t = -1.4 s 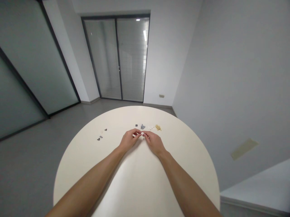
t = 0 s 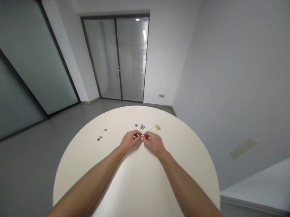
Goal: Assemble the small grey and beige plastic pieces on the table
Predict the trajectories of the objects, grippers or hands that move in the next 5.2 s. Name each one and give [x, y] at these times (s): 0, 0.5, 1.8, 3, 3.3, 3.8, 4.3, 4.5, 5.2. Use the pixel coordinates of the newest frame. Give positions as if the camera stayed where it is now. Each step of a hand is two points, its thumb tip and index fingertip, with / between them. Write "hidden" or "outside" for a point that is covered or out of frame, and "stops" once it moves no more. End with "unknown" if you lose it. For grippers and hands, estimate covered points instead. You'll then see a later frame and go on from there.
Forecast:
small white plastic brick assembly: [142, 136] [142, 136] hidden hidden hidden hidden [140, 137] [130, 132] hidden
small cream plastic piece: [102, 132] [102, 132] [102, 132] [102, 132] [102, 132] [102, 132] [102, 132] [102, 132] [126, 134]
left hand: [141, 137]/[143, 136] [141, 136]/[142, 135] [141, 140]/[143, 140] [142, 140]/[143, 140] [142, 140]/[143, 140] [142, 141]/[143, 140] [140, 138]/[142, 138] [130, 134]/[131, 131] [121, 132]/[113, 126]
right hand: [143, 137]/[143, 138] [144, 137]/[143, 136] [157, 132]/[157, 131] [156, 129]/[156, 129] [156, 129]/[156, 129] [155, 129]/[155, 129] [153, 132]/[152, 132] [151, 133]/[150, 133] [151, 134]/[149, 134]

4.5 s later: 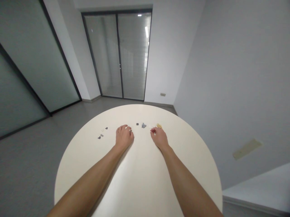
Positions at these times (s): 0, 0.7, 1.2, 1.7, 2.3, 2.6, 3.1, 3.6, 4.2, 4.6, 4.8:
small white plastic brick assembly: [130, 130] hidden hidden hidden [141, 135] [141, 135] [141, 135] [141, 135] [142, 134] stops
tiny white plastic piece: [151, 131] [150, 131] [149, 131] [147, 133] [143, 135] [142, 136] [142, 135] hidden hidden hidden hidden
small cream plastic piece: [103, 131] [126, 132] [141, 133] [143, 134] hidden hidden hidden hidden hidden hidden hidden
left hand: [131, 132]/[132, 130] [122, 130]/[114, 124] [140, 139]/[143, 129] [141, 139]/[143, 131] [141, 138]/[143, 133] [141, 137]/[143, 133] [140, 137]/[143, 134] [140, 137]/[142, 133] [140, 135]/[142, 132] stops
right hand: [152, 132]/[151, 132] [152, 133]/[150, 132] [151, 133]/[149, 133] [149, 134]/[148, 134] [144, 138]/[143, 136] [143, 138]/[143, 136] [143, 137]/[143, 136] [144, 136]/[143, 137] [145, 133]/[143, 133] stops

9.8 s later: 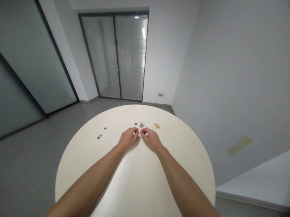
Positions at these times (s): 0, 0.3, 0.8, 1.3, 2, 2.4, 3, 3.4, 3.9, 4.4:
right hand: [142, 134]/[140, 133] [142, 132]/[140, 132] [141, 135]/[140, 135] [141, 133]/[140, 133] [143, 131]/[139, 131] [141, 133]/[140, 128] [142, 131]/[140, 131] [142, 131]/[141, 130] [142, 131]/[141, 128] [143, 131]/[141, 127]

